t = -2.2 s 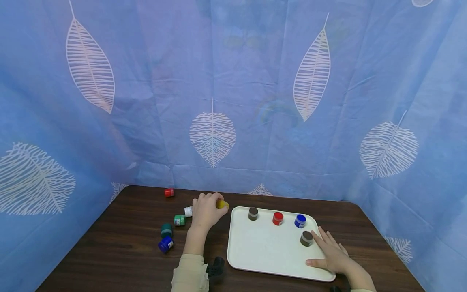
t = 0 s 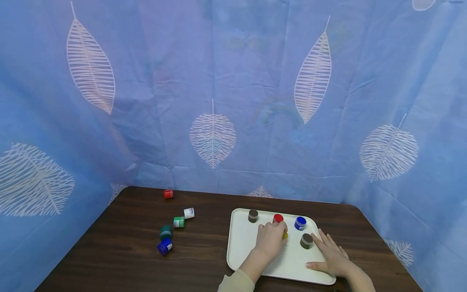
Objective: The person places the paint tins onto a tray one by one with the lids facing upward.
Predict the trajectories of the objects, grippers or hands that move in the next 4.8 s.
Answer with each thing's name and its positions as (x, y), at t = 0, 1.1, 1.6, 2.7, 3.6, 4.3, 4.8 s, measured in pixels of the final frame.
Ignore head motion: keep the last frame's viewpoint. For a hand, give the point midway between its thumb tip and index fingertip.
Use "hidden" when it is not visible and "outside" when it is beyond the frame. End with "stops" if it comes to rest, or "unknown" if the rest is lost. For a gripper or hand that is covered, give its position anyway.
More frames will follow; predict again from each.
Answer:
white paint tin: (189, 213) (189, 213) (189, 213) (189, 213) (195, 211) (213, 208) (232, 209)
left hand: (291, 235) (263, 213) (236, 204) (196, 211) (201, 212) (220, 206) (240, 208)

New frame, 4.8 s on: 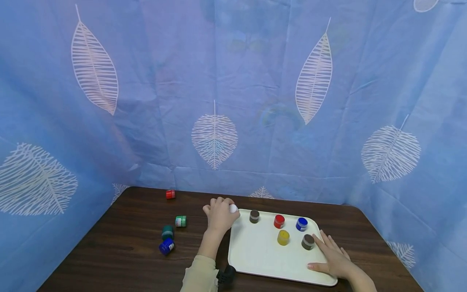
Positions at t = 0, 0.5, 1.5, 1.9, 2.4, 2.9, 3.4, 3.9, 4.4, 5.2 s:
white paint tin: (233, 209) (249, 217) (256, 231) stops
light green paint tin: (181, 221) (181, 221) (181, 221) (181, 221) (181, 221) (181, 221) (181, 221) hidden hidden (196, 212)
left hand: (241, 209) (257, 217) (264, 230) (262, 225) (248, 215) (233, 211) (215, 209) (200, 218) (192, 219) (206, 212)

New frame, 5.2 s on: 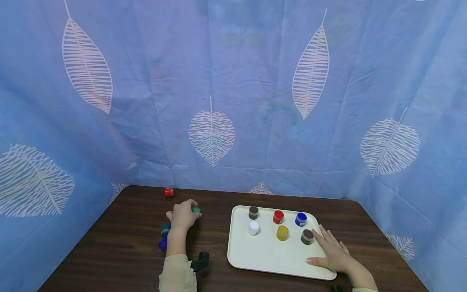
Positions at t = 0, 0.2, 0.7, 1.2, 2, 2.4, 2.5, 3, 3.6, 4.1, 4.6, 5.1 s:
light green paint tin: (195, 210) (201, 207) (221, 203) (246, 208) (282, 231) (291, 240) (293, 243) (300, 255) stops
left hand: (205, 209) (211, 206) (231, 202) (257, 206) (293, 231) (301, 242) (303, 244) (310, 255) (307, 250) (293, 232) (267, 209) (242, 203)

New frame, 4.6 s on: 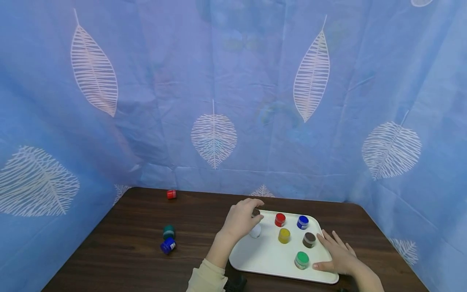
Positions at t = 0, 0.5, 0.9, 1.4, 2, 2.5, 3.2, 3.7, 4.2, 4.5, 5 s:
blue paint tin: (168, 246) (168, 246) (168, 246) (168, 246) (168, 246) (170, 242) (184, 238) (201, 237) (226, 236) (240, 236) (261, 243)
left hand: (269, 210) (243, 205) (221, 209) (198, 226) (175, 245) (174, 249) (190, 240) (209, 238) (234, 235) (248, 235) (269, 242)

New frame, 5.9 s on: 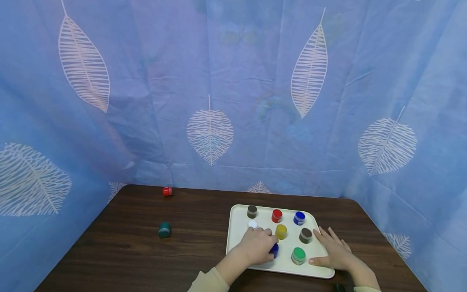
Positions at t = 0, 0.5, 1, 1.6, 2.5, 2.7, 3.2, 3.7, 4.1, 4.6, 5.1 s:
dark green paint tin: (164, 230) (164, 230) (164, 230) (164, 230) (164, 230) (164, 230) (164, 227) (169, 226) (177, 223) (190, 221) (209, 221)
left hand: (280, 250) (279, 246) (258, 223) (222, 204) (180, 217) (176, 223) (172, 226) (176, 224) (183, 221) (198, 218) (217, 220)

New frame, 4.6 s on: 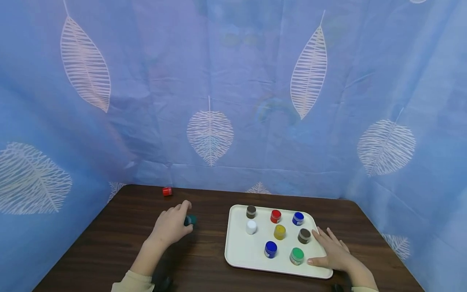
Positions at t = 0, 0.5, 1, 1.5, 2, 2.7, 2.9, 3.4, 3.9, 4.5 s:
dark green paint tin: (190, 221) (209, 221) (232, 229) (246, 239) (249, 246) stops
left hand: (197, 218) (217, 220) (239, 230) (253, 241) (257, 248) (254, 239) (246, 229) (217, 207) (197, 200) (182, 193)

